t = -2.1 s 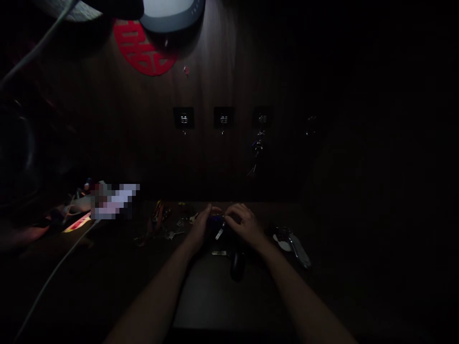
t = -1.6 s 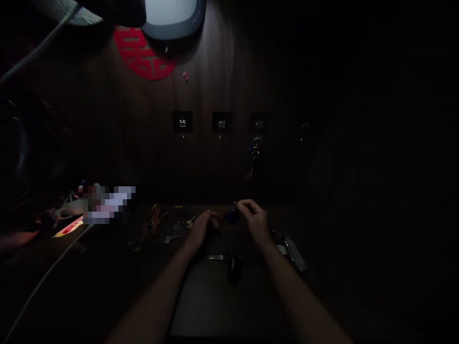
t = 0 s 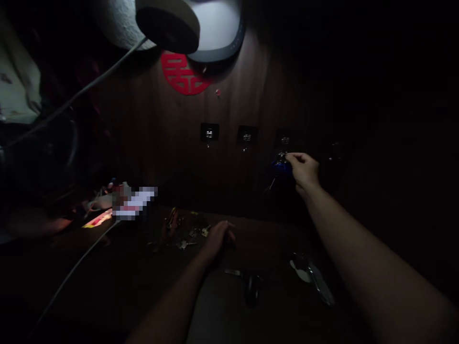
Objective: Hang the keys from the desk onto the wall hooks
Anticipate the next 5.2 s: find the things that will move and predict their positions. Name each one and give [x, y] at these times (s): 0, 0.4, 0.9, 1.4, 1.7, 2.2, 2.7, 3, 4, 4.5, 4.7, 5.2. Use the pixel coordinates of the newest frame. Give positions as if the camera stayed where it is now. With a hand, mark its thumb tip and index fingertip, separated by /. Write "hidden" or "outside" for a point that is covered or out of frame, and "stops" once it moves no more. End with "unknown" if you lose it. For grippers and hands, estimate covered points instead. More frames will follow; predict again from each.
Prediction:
black car key with fob: [249, 285] [249, 285] [249, 285] [249, 285] [249, 285] [249, 285] [249, 285] [249, 285] [242, 272] [233, 251] [232, 252] [228, 250]
left hand: [227, 220]/[234, 228] [227, 220]/[234, 227] [227, 220]/[234, 228] [228, 224]/[236, 232] [229, 227]/[234, 234] [179, 216]/[182, 209] [189, 230]/[194, 224] [228, 272]/[236, 265] [221, 254]/[219, 253] [214, 247]/[216, 242] [217, 245]/[217, 237] [222, 251]/[227, 241]
right hand: [286, 155]/[287, 156] [283, 168]/[285, 166] [260, 216]/[264, 210] [251, 229]/[249, 226] [250, 231]/[248, 229] [253, 231]/[250, 228] [262, 227]/[258, 225] [270, 225]/[266, 222] [266, 227]/[260, 224] [242, 243]/[236, 240] [237, 248]/[233, 242] [236, 239]/[233, 245]

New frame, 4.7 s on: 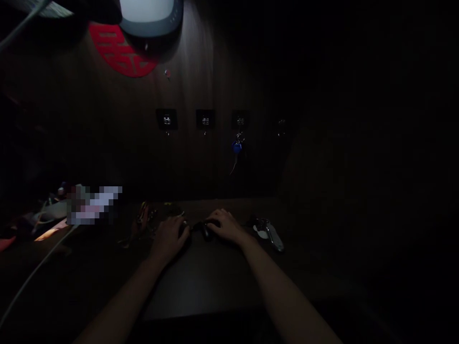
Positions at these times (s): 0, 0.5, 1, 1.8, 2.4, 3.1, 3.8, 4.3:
black car key with fob: [204, 230] [199, 229] [198, 225] [192, 225] [191, 226] [209, 211] [281, 149] [280, 146]
left hand: [188, 227]/[188, 220] [193, 231]/[198, 221] [190, 224]/[193, 219] [186, 219]/[191, 218] [186, 219]/[189, 222] [185, 217]/[191, 221] [192, 223]/[194, 226] [193, 221]/[195, 225]
right hand: [208, 225]/[204, 222] [204, 218]/[202, 223] [198, 212]/[198, 216] [198, 214]/[195, 218] [193, 226]/[194, 222] [213, 200]/[213, 203] [286, 140]/[286, 142] [284, 138]/[284, 139]

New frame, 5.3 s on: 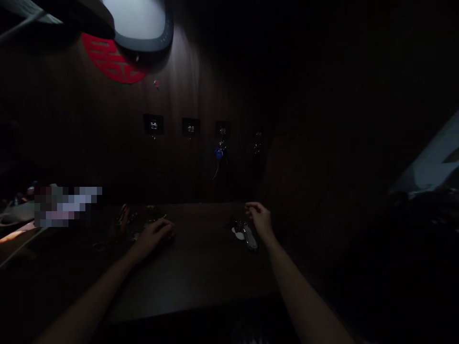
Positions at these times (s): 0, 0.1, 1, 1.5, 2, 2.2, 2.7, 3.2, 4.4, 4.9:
keys with dark brown fob: [232, 225] [232, 225] [232, 225] [232, 225] [213, 231] [213, 230] [187, 234] [187, 226] [194, 229] [192, 230]
keychain with silver-white fob and round tag: [248, 236] [248, 236] [236, 240] [241, 239] [247, 238] stops
left hand: [175, 225]/[175, 230] [175, 227]/[175, 231] [177, 225]/[180, 223] [177, 225]/[181, 223] [179, 225]/[183, 223] [179, 226]/[184, 223] [192, 243]/[193, 230] [182, 226]/[185, 224] [188, 227]/[194, 226] [190, 228]/[192, 228]
right hand: [250, 207]/[246, 206] [245, 212]/[241, 212] [231, 221]/[226, 218] [237, 225]/[233, 217] [223, 226]/[219, 225] [219, 232]/[215, 230] [193, 232]/[192, 233] [195, 227]/[189, 221] [198, 222]/[197, 223] [196, 224]/[193, 222]

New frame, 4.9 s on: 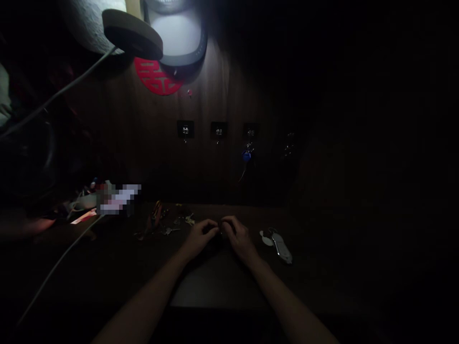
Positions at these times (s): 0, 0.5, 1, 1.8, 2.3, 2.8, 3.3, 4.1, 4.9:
keys with dark brown fob: [220, 231] [219, 231] [242, 221] [288, 162] [281, 166] [283, 163] stops
keychain with silver-white fob and round tag: [280, 247] [280, 247] [280, 247] [280, 247] [280, 247] [280, 247] [280, 247] [264, 233] [228, 234]
right hand: [225, 225]/[221, 223] [221, 228]/[220, 226] [244, 211]/[244, 210] [291, 153]/[292, 152] [284, 156]/[284, 157] [283, 176]/[282, 170] [274, 203]/[271, 197] [257, 233]/[259, 222] [224, 238]/[220, 217]

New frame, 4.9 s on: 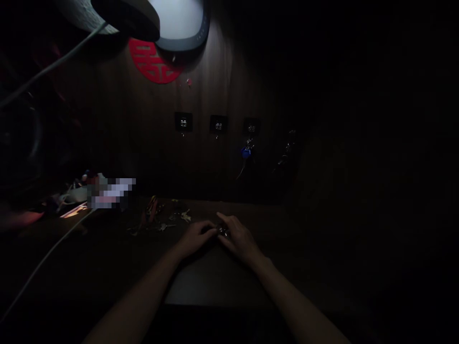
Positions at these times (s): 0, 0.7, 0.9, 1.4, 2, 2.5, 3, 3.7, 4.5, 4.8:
keychain with silver-white fob and round tag: [224, 232] [221, 243] [220, 243] [225, 240] [223, 231] [239, 226] [287, 180] [292, 166] stops
right hand: [221, 236]/[217, 214] [222, 230]/[220, 235] [221, 231]/[221, 237] [225, 226]/[221, 225] [219, 233]/[218, 220] [234, 216]/[237, 206] [284, 169]/[289, 167] [288, 151]/[291, 148] [273, 195]/[275, 188] [245, 207]/[242, 201]

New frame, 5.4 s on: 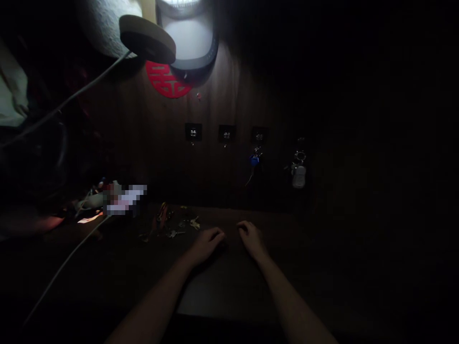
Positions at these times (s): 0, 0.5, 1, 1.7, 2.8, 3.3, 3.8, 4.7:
brass keys with dark red tag: [194, 223] [194, 223] [194, 223] [191, 217] [208, 185] [220, 157] [225, 152] [226, 156]
left hand: [225, 233]/[225, 242] [192, 220]/[194, 217] [187, 225]/[186, 212] [190, 214]/[191, 206] [207, 178]/[210, 183] [223, 153]/[220, 148] [227, 148]/[226, 145] [202, 196]/[201, 195]

